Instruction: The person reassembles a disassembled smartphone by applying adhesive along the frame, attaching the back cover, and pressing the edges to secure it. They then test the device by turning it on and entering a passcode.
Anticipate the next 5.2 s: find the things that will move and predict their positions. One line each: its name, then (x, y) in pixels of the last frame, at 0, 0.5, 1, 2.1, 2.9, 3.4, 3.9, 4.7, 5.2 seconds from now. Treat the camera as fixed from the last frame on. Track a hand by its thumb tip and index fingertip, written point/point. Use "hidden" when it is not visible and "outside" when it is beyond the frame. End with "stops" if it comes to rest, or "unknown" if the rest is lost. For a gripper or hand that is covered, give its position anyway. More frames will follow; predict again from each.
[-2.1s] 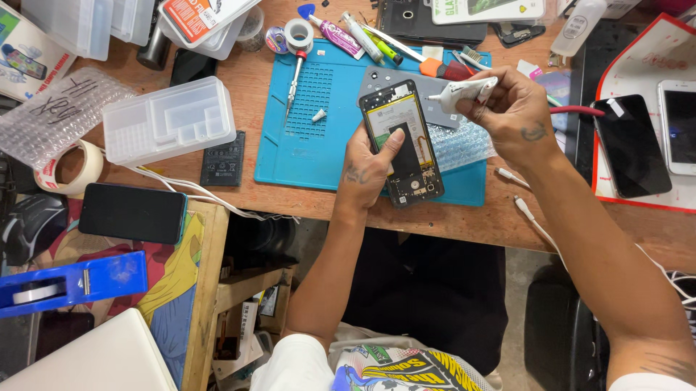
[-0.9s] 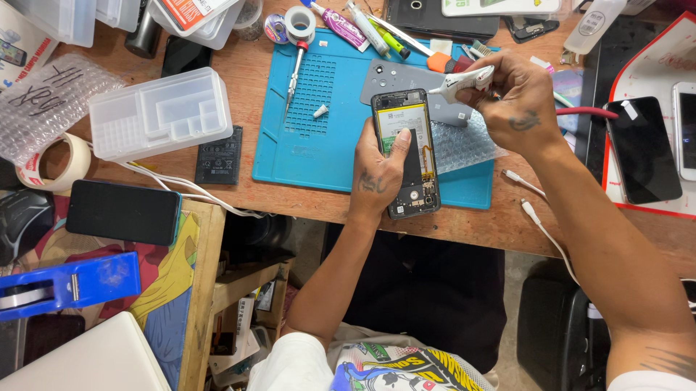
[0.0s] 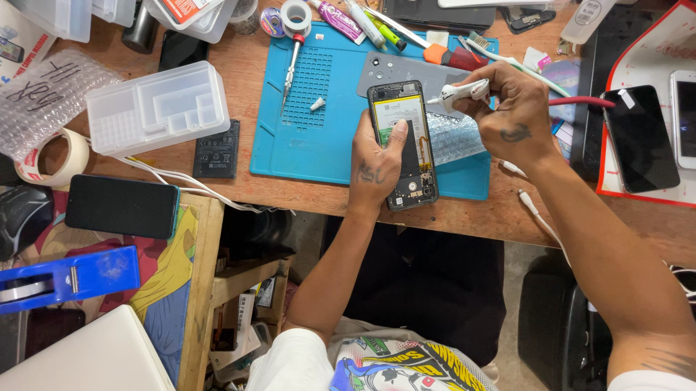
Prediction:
opened smartphone body: (403, 144) (403, 146) (404, 144) (398, 137) (389, 137) (392, 137) (390, 136) (417, 143) (461, 189)
white glue tube: (461, 93) (464, 113) (468, 132) (482, 162) (491, 168) (487, 180) (478, 192) (500, 169) (522, 133)
left hand: (404, 120)/(402, 114) (404, 122)/(400, 112) (404, 120)/(400, 113) (392, 113)/(388, 105) (374, 120)/(360, 107) (375, 125)/(360, 112) (374, 126)/(358, 112) (379, 161)/(374, 130) (389, 179)/(437, 182)
right hand: (459, 103)/(464, 86) (462, 120)/(462, 107) (466, 139)/(466, 124) (476, 172)/(480, 154) (483, 171)/(494, 160) (478, 182)/(492, 171) (472, 196)/(482, 184) (503, 186)/(503, 157) (543, 128)/(521, 114)

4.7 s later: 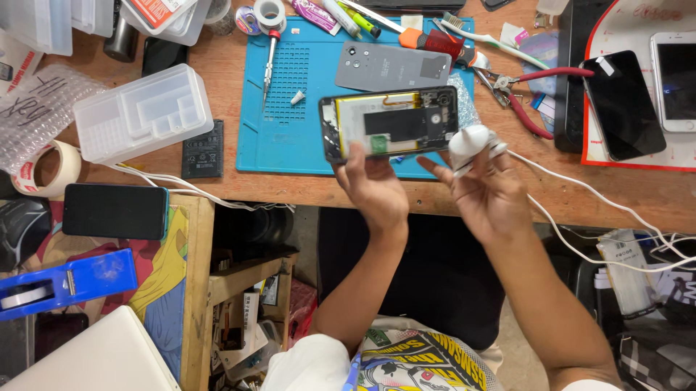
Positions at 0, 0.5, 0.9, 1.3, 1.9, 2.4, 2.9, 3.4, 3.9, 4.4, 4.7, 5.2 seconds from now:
opened smartphone body: (388, 124) (438, 167) (411, 157) (405, 161) (407, 163) (408, 163) (405, 158) (398, 151) (388, 137) (373, 127) (363, 124) (356, 126)
white glue tube: (474, 143) (494, 105) (484, 90) (469, 84) (466, 86) (466, 91) (464, 101) (463, 116) (462, 125) (469, 133) (472, 133) (465, 142)
left hand: (350, 144)/(346, 115) (365, 163)/(415, 162) (360, 152)/(394, 127) (353, 156)/(393, 131) (356, 157)/(398, 132) (359, 160)/(394, 131) (353, 154)/(393, 127) (338, 148)/(382, 117) (324, 136)/(369, 105) (308, 135)/(349, 100) (304, 141)/(339, 102) (306, 152)/(334, 111)
right hand: (478, 160)/(476, 131) (513, 98)/(491, 85) (492, 94)/(489, 79) (464, 95)/(472, 77) (460, 95)/(472, 78) (461, 98)/(473, 84) (459, 108)/(471, 95) (456, 121)/(465, 108) (455, 130)/(465, 119) (462, 138)/(471, 126) (465, 139)/(474, 127) (458, 148)/(467, 135)

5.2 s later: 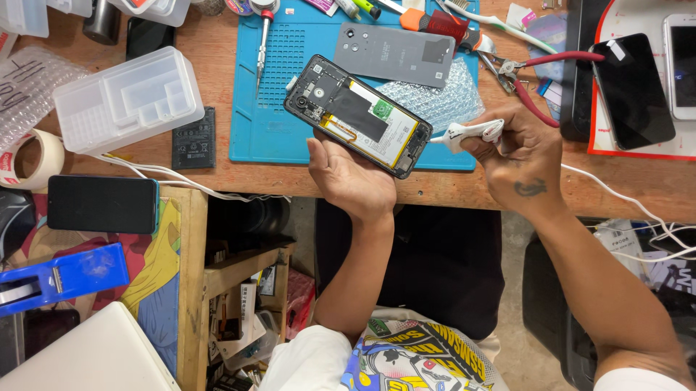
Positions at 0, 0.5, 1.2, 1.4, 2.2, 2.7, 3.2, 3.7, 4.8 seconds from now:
opened smartphone body: (358, 116) (354, 114) (340, 118) (343, 118) (361, 157) (295, 159) (291, 161) (293, 151) (297, 154)
white glue tube: (471, 133) (459, 146) (448, 155) (465, 125) (404, 128) (332, 137) (327, 137) (330, 130) (333, 130)
small white glue cap: (291, 83) (291, 83) (291, 83) (291, 83) (291, 83) (291, 83) (288, 89) (355, 97) (343, 105)
left hand: (306, 143)/(334, 100) (308, 145)/(333, 105) (310, 161)/(317, 119) (313, 156)/(319, 115) (283, 169)/(337, 132) (220, 187)/(275, 140) (217, 189)/(273, 144) (221, 178)/(274, 135) (226, 180)/(278, 138)
right hand: (463, 139)/(473, 126) (453, 152)/(463, 139) (444, 161)/(456, 146) (471, 137)/(480, 114) (410, 139)/(416, 120) (353, 160)/(337, 135) (292, 97)/(279, 87) (352, 98)/(351, 85) (340, 107)/(342, 94)

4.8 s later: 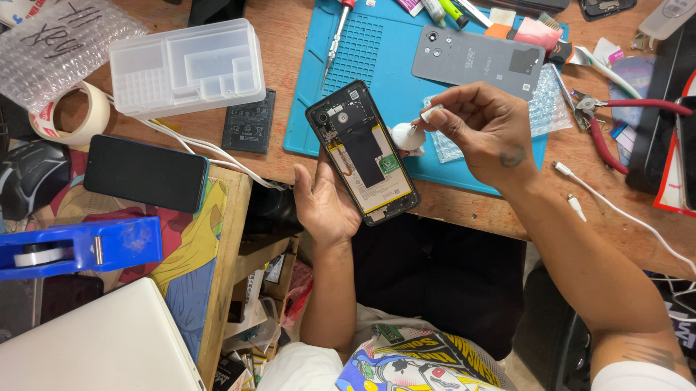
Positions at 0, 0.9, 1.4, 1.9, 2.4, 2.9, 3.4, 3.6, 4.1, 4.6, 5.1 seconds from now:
opened smartphone body: (362, 153) (363, 154) (364, 154) (337, 157) (372, 157) (412, 146) (445, 144) (446, 144) (463, 141) (468, 143) (470, 157)
white glue tube: (408, 137) (402, 141) (407, 140) (386, 108) stops
small white glue cap: (430, 114) hidden hidden (390, 75) stops
dark gray phone back cover: (478, 63) (478, 63) (478, 63) (478, 63) (471, 53) (545, 58) (521, 135) (508, 129) (469, 138) (468, 141) (466, 155)
left hand: (291, 170)/(339, 132) (291, 170)/(343, 132) (294, 169)/(344, 130) (267, 185)/(321, 127) (305, 177)/(353, 125) (358, 152)/(399, 118) (400, 148)/(429, 119) (407, 148)/(438, 120) (420, 149)/(457, 124) (428, 148)/(454, 122) (436, 149)/(461, 127)
right hand: (434, 117)/(435, 104) (402, 128)/(427, 137) (407, 131)/(414, 128) (397, 82)/(396, 57) (478, 93)/(485, 48) (605, 56)/(599, 38) (502, 193)/(543, 116) (476, 187)/(539, 115) (448, 192)/(510, 123) (447, 194)/(504, 125) (470, 184)/(514, 124)

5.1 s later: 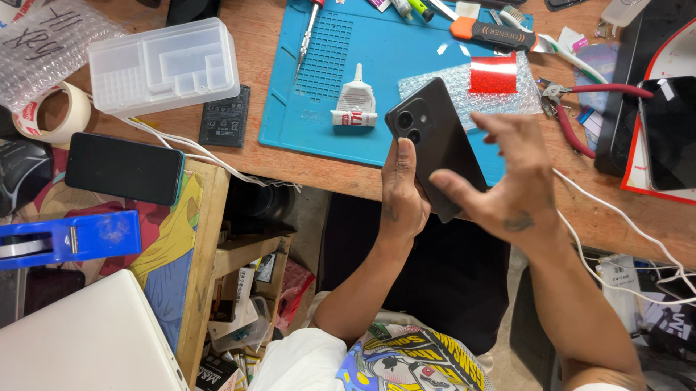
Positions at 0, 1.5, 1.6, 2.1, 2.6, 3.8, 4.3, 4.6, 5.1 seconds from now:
opened smartphone body: (437, 149) (457, 188) (456, 187) (455, 186) (450, 184) (456, 197) (457, 201) stops
dark gray phone back cover: (437, 149) (459, 188) (459, 188) (459, 187) (453, 185) (460, 196) (462, 201) stops
left hand: (403, 142)/(428, 121) (434, 151)/(454, 178) (434, 149)/(452, 178) (439, 152)/(456, 161) (434, 153)/(453, 158) (447, 168)/(461, 180) (447, 167)/(458, 185) (456, 169)/(462, 177) (450, 170)/(462, 175)
right hand: (436, 175)/(475, 114) (451, 143)/(456, 123) (451, 142)/(454, 123) (447, 143)/(455, 124) (465, 132)/(457, 117) (461, 138)/(469, 136) (450, 161)/(445, 143) stops

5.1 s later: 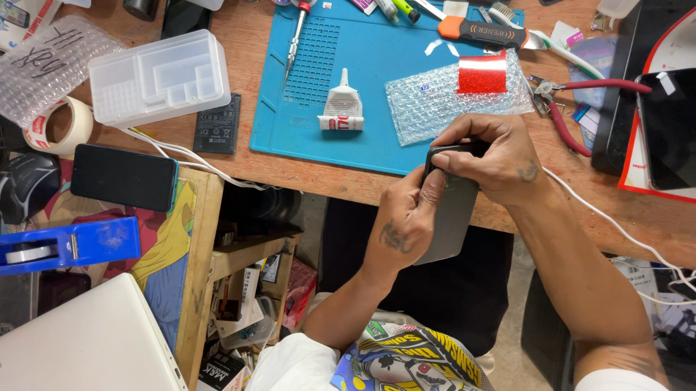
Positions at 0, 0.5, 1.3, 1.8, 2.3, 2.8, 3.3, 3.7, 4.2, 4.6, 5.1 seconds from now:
opened smartphone body: (451, 203) (445, 201) (435, 198) (435, 194) (424, 182) (438, 166) (443, 142) (446, 127) (442, 115) stops
dark gray phone back cover: (451, 203) (445, 201) (435, 198) (435, 194) (424, 182) (438, 166) (443, 142) (446, 127) (442, 115) stops
left hand: (438, 170)/(453, 174) (416, 159)/(439, 182) (402, 161)/(431, 174) (397, 156)/(427, 160) (379, 151)/(410, 149) (406, 145)/(435, 139) (423, 155)/(439, 153) (431, 157)/(439, 136) (435, 169)/(437, 168) (438, 174)/(438, 163) (436, 172)/(436, 159)
right hand: (439, 158)/(437, 146) (454, 141)/(447, 128) (478, 139)/(461, 125) (467, 141)/(453, 113) (459, 169)/(445, 127) (481, 167)/(458, 166) (486, 158)/(469, 132) (482, 161)/(474, 118) (450, 190)/(470, 107) (438, 196)/(471, 97) (461, 187)/(467, 108)

